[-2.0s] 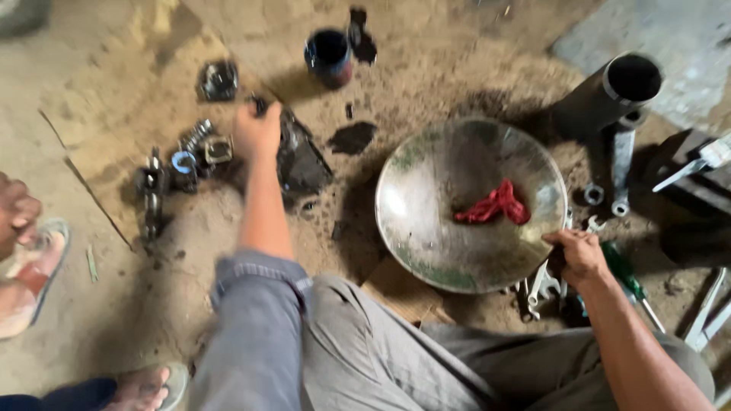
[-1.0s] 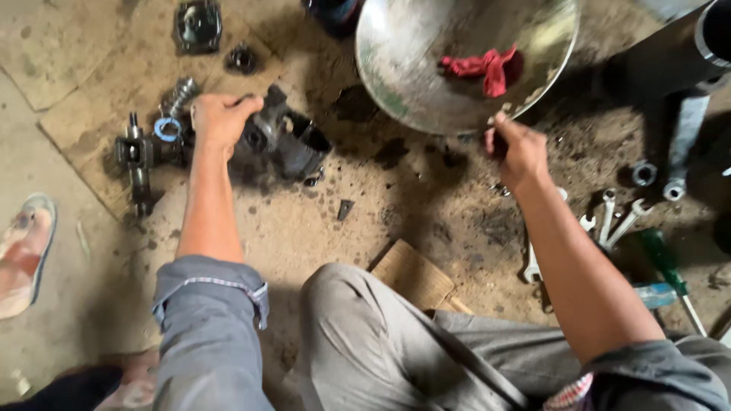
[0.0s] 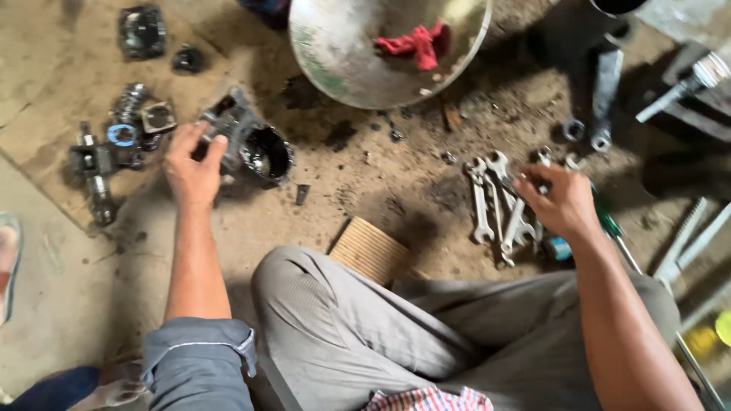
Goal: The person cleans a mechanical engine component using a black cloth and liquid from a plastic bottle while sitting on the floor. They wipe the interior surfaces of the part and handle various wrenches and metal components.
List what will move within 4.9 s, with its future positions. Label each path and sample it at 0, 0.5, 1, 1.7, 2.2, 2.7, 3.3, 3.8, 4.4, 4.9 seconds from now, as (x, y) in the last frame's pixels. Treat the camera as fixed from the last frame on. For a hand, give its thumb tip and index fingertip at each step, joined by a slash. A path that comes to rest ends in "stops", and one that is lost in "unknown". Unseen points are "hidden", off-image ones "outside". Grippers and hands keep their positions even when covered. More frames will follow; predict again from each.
greasy metal gear housing: (247, 142) (262, 146) (274, 149) (200, 169) (170, 170) (176, 168) (163, 171) (176, 167) (166, 167) (175, 163)
black cloth: hidden hidden outside (481, 203) (189, 179) (234, 168) (175, 156) (221, 165) (207, 166) (239, 157)
right hand: (520, 186)/(527, 172) outside outside (504, 173)/(491, 157) (188, 183)/(193, 160) (251, 186)/(231, 182) (201, 176)/(177, 161) (228, 163)/(234, 142) (229, 191)/(228, 173) (230, 186)/(227, 178)

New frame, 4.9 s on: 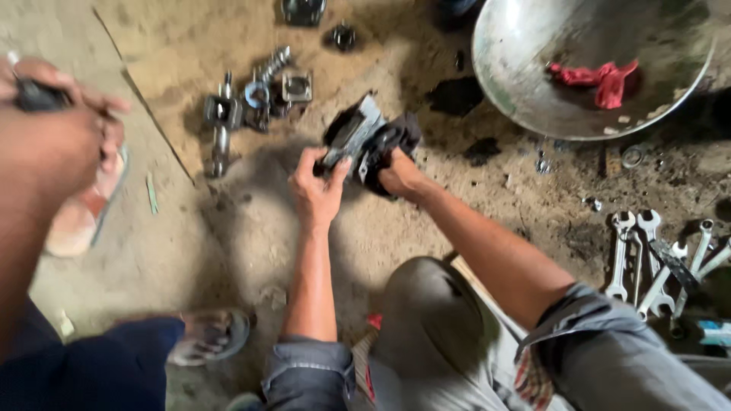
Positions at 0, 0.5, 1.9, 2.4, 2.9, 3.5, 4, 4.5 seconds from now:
greasy metal gear housing: (361, 139) (364, 153) (366, 150) (374, 152) (377, 159) (383, 162) (376, 151) (375, 158)
black cloth: (393, 144) (387, 169) (375, 185) (380, 190) (386, 189) (380, 194) (431, 186) (490, 181)
left hand: (346, 159)/(327, 154) (353, 159)/(331, 149) (347, 162)/(331, 156) (361, 165)/(341, 154) (361, 165)/(343, 153) (369, 159)/(349, 146) (355, 158)/(336, 149) (347, 156)/(331, 149)
right hand: (377, 172)/(373, 162) (432, 178)/(422, 167) (374, 201)/(369, 167) (388, 202)/(382, 194) (402, 198)/(385, 185) (386, 195)/(377, 190) (461, 203)/(465, 202) (520, 197)/(515, 206)

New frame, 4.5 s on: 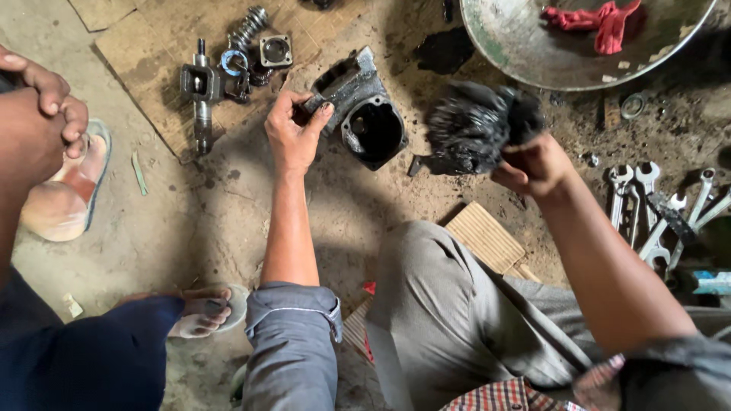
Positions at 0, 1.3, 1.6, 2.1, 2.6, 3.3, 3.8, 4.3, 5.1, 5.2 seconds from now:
black cloth: (480, 128) (386, 145) (390, 144) (389, 128) (405, 151) (402, 142) (371, 135) (455, 119) (442, 131) (440, 130)
left hand: (330, 108)/(312, 102) (334, 119)/(314, 111) (334, 122)/(315, 113) (325, 122)/(308, 118) (342, 113)/(323, 102) (339, 116)/(319, 107) (332, 110)/(313, 106) (342, 110)/(321, 106) (355, 116)/(331, 106) (354, 114)/(331, 105)
right hand: (510, 142)/(505, 152) (365, 182)/(355, 130) (355, 180)/(349, 137) (376, 168)/(372, 158) (370, 148)/(365, 134) (356, 149)/(357, 139) (394, 143)/(372, 135) (477, 124)/(466, 97) (372, 161)/(375, 169) (362, 154)/(360, 164)

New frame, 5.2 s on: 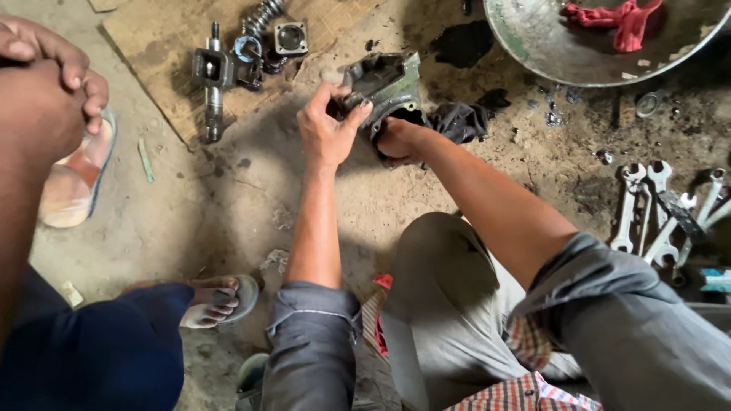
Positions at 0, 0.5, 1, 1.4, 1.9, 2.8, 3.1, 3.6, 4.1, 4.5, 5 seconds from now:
greasy metal gear housing: (384, 94) (382, 98) (375, 96) (375, 93) (373, 101) (322, 129) (340, 137) (382, 135) (381, 135) (379, 144) (381, 136)
black cloth: (457, 123) (455, 132) (459, 126) (467, 121) (537, 105) (532, 131) (529, 123) (424, 145) (448, 141) (426, 144) (429, 135)
left hand: (369, 109)/(345, 99) (364, 112)/(340, 103) (354, 111)/(333, 108) (352, 102)/(330, 100) (335, 106)/(323, 92) (274, 88)/(250, 107) (307, 101)/(293, 102) (396, 98)/(387, 84) (376, 108)/(368, 94) (382, 114)/(372, 99) (386, 110)/(375, 95)
right hand: (376, 148)/(373, 158) (381, 149)/(382, 147) (392, 147)/(387, 138) (495, 121)/(479, 89) (563, 110)/(587, 81) (557, 144)/(574, 114) (558, 137)/(563, 108) (433, 116)/(430, 116) (518, 95)/(512, 99) (434, 116)/(418, 119) (439, 117)/(440, 105)

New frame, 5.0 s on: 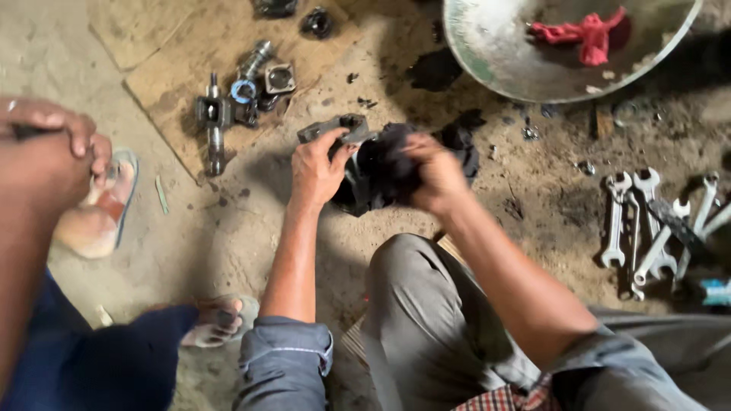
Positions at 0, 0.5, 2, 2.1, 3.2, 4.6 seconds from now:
black cloth: (400, 162) (389, 168) (425, 155) (427, 152) (422, 173) (434, 170)
left hand: (354, 142)/(345, 129) (361, 139)/(350, 129) (374, 134)/(359, 129) (375, 134)/(359, 131) (374, 132)/(360, 128) (379, 136)/(366, 128)
right hand: (408, 145)/(408, 135) (389, 153)/(382, 140) (397, 169)/(368, 149) (397, 169)/(370, 147) (480, 175)/(449, 164) (377, 156)/(397, 153)

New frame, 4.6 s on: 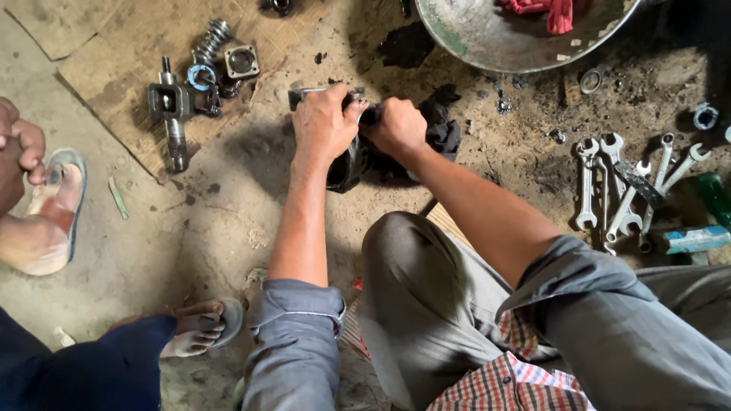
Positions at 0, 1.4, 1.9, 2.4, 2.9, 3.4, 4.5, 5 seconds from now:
greasy metal gear housing: (347, 148) (349, 145) (352, 151) (348, 146) (341, 145) (347, 153) (315, 146) (300, 154)
black cloth: (425, 137) (393, 142) (422, 135) (422, 128) (381, 136) (424, 133) (411, 106) (342, 24)
left hand: (367, 103)/(352, 96) (365, 108)/(355, 97) (362, 115)/(357, 103) (350, 112)/(342, 101) (347, 117)/(339, 104) (352, 116)/(343, 105) (268, 143)/(262, 146) (259, 159)/(252, 161)
right hand: (366, 128)/(386, 123) (394, 125)/(403, 127) (379, 116)/(375, 117) (360, 115)/(359, 125) (388, 127)/(387, 133) (368, 116)/(372, 120) (407, 43)/(409, 23) outside

